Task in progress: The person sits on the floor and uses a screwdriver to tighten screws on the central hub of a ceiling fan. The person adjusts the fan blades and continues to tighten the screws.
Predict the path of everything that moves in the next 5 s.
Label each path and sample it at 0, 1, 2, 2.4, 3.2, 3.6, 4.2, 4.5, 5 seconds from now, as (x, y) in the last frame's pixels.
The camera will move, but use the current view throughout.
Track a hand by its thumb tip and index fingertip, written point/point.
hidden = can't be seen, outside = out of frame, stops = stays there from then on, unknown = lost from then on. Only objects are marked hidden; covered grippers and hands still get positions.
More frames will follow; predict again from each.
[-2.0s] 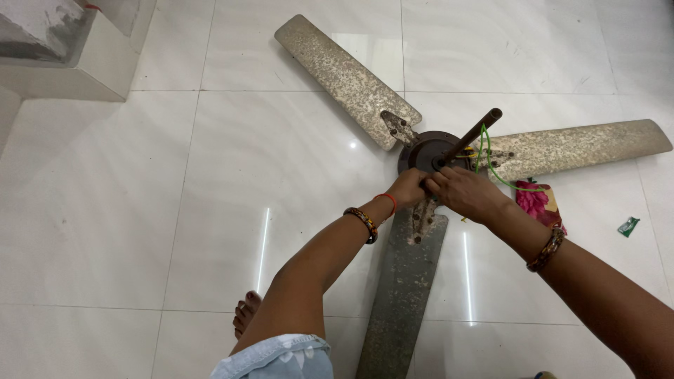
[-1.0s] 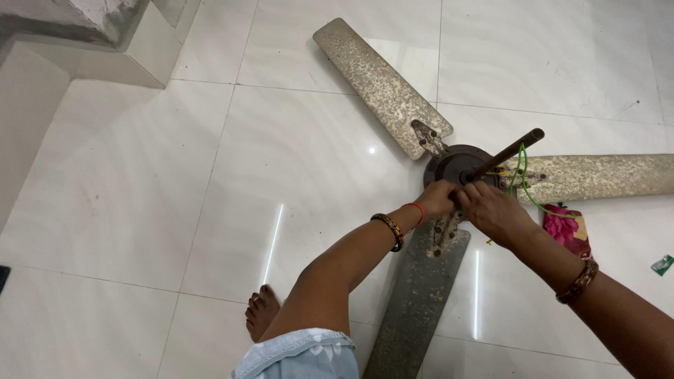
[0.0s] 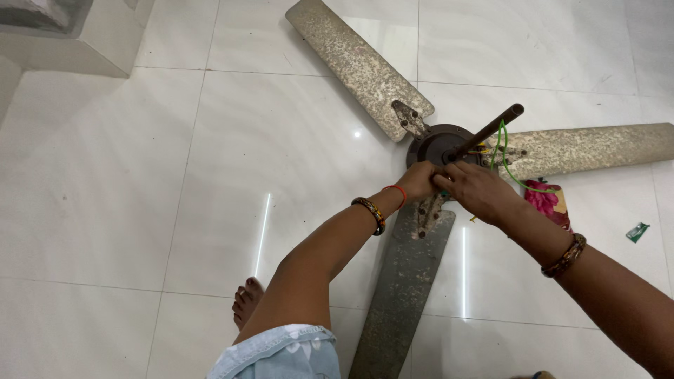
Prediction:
small yellow-handled screwdriver: (436, 177) (442, 178) (448, 179) (449, 181) (451, 180) (449, 181) (447, 183) (452, 182) (452, 179)
left hand: (445, 186)/(446, 185) (449, 190)/(452, 182) (454, 186)/(459, 176) (457, 189)/(460, 180) (451, 186)/(459, 174) (456, 189)/(464, 176) stops
right hand: (456, 191)/(441, 179) (462, 188)/(445, 169) (458, 184)/(458, 171) (463, 187)/(459, 174) (457, 191)/(461, 173) (456, 188)/(458, 179) (468, 187)/(450, 174) (460, 187)/(465, 178) (460, 191)/(459, 173)

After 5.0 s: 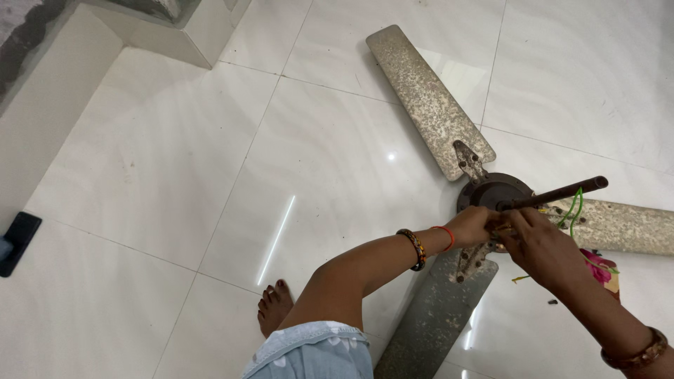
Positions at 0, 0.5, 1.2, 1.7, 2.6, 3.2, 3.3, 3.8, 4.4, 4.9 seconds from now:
small yellow-handled screwdriver: (498, 224) (497, 227) (505, 229) (499, 225) (494, 221) (495, 220) (492, 219) stops
left hand: (499, 237)/(509, 225) (500, 235)/(506, 227) (502, 234)/(515, 222) (502, 236)/(510, 221) (494, 231)/(502, 224) (498, 230)/(501, 223) (499, 231)/(501, 224) (487, 228)/(497, 220) stops
right hand: (507, 239)/(510, 220) (508, 239)/(512, 221) (513, 234)/(519, 224) (522, 237)/(508, 219) (502, 233)/(507, 217) (503, 223)/(514, 216) (502, 228)/(506, 215) (500, 226)/(510, 218) (496, 231)/(500, 217) (497, 231)/(504, 215)

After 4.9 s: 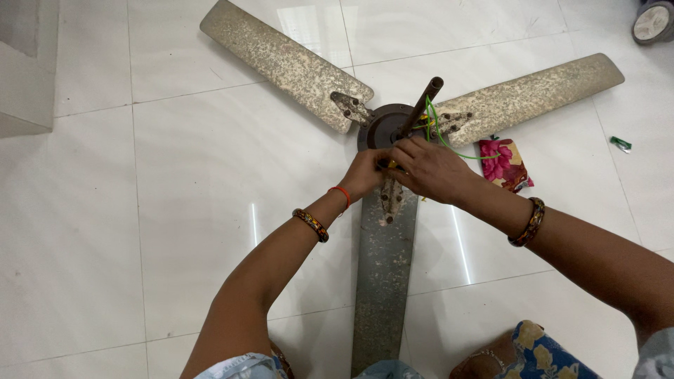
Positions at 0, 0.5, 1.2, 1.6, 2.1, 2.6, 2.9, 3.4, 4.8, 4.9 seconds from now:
small yellow-handled screwdriver: (389, 164) (386, 165) (372, 145) (372, 149) (370, 147) (366, 131) (369, 117) (372, 111) stops
left hand: (392, 172)/(398, 157) (389, 172)/(399, 157) (376, 152)/(379, 144) (376, 156)/(379, 150) (375, 154)/(377, 147) (366, 139)/(376, 127) (366, 129)/(374, 111) (372, 120)/(379, 101) stops
right hand: (395, 175)/(394, 158) (398, 167)/(393, 157) (394, 177)/(401, 168) (397, 180)/(391, 163) (446, 199)/(442, 196) (401, 198)/(408, 195) (375, 122)/(373, 103) (375, 117)/(372, 105) (380, 116)/(372, 97) (378, 116)/(369, 97)

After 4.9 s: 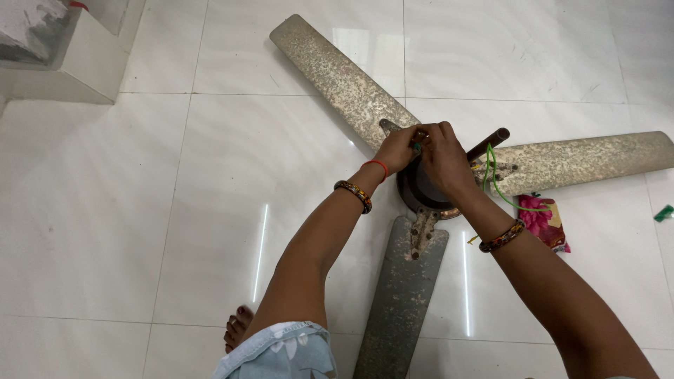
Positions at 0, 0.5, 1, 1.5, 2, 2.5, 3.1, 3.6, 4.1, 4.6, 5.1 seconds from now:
grey speckled fan blade: (400, 301) (400, 301) (400, 301) (400, 301) (400, 301) (400, 301) (391, 301) (446, 311) (567, 236) (564, 237) (563, 229)
small yellow-handled screwdriver: (419, 139) (417, 140) (420, 143) (414, 142) (409, 143) (410, 143) (406, 137) (401, 128) (391, 128) (399, 126) (412, 127)
left hand: (415, 146)/(427, 130) (418, 148)/(423, 136) (419, 149)/(425, 142) (411, 151)/(419, 144) (407, 148)/(414, 140) (419, 147)/(419, 141) (407, 141)/(411, 130) (405, 136)/(410, 133) (399, 136)/(404, 131) (406, 131)/(412, 128) (419, 134)/(422, 130)
right hand: (426, 148)/(421, 128) (419, 137)/(433, 133) (429, 150)/(438, 142) (432, 152)/(430, 139) (421, 148)/(425, 136) (428, 150)/(416, 135) (435, 255)/(435, 248) (482, 245)/(477, 249) (657, 240)/(641, 234) (625, 231)/(673, 229) (593, 194)/(602, 185)

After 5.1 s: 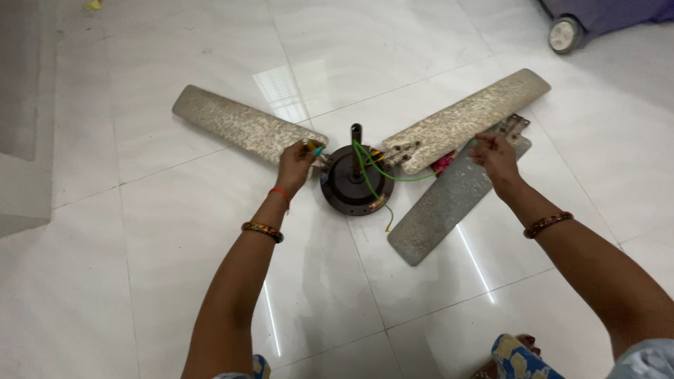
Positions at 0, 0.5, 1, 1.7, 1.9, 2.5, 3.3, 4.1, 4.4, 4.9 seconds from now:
small yellow-handled screwdriver: (311, 145) (309, 165) (320, 159) (321, 159) (323, 165) (326, 170) stops
left hand: (319, 149)/(321, 145) (319, 166)/(322, 158) (321, 166)/(325, 155) (306, 195)/(306, 158) (305, 211)/(307, 171) (322, 198)/(317, 169) (336, 177)/(337, 166) (337, 176)/(337, 165) (333, 176)/(335, 166) (336, 179)/(338, 174)
right hand: (469, 140)/(474, 130) (315, 174)/(301, 161) (324, 164)/(330, 154) (321, 159)/(332, 152) (323, 161)/(334, 156) (328, 169)/(337, 161) (340, 171)/(326, 166) (331, 169)/(326, 162) (328, 171)/(327, 160) (334, 178)/(324, 169)

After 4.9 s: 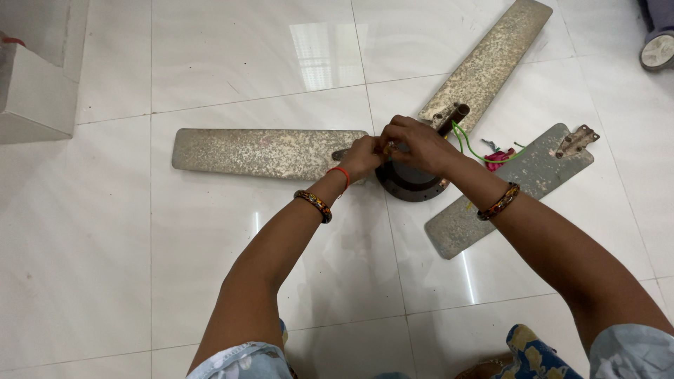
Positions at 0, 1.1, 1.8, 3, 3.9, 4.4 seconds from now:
small yellow-handled screwdriver: (386, 148) (386, 147) (385, 144) (394, 181) (393, 156) (395, 161)
left hand: (387, 158)/(388, 153) (387, 156)/(392, 143) (390, 155)/(390, 148) (380, 197)/(391, 172) (392, 165)/(390, 158) (395, 167)/(394, 164)
right hand: (393, 158)/(385, 146) (388, 150)/(393, 140) (390, 150)/(391, 138) (406, 185)/(408, 177) (409, 162)/(402, 152) (402, 164)/(407, 154)

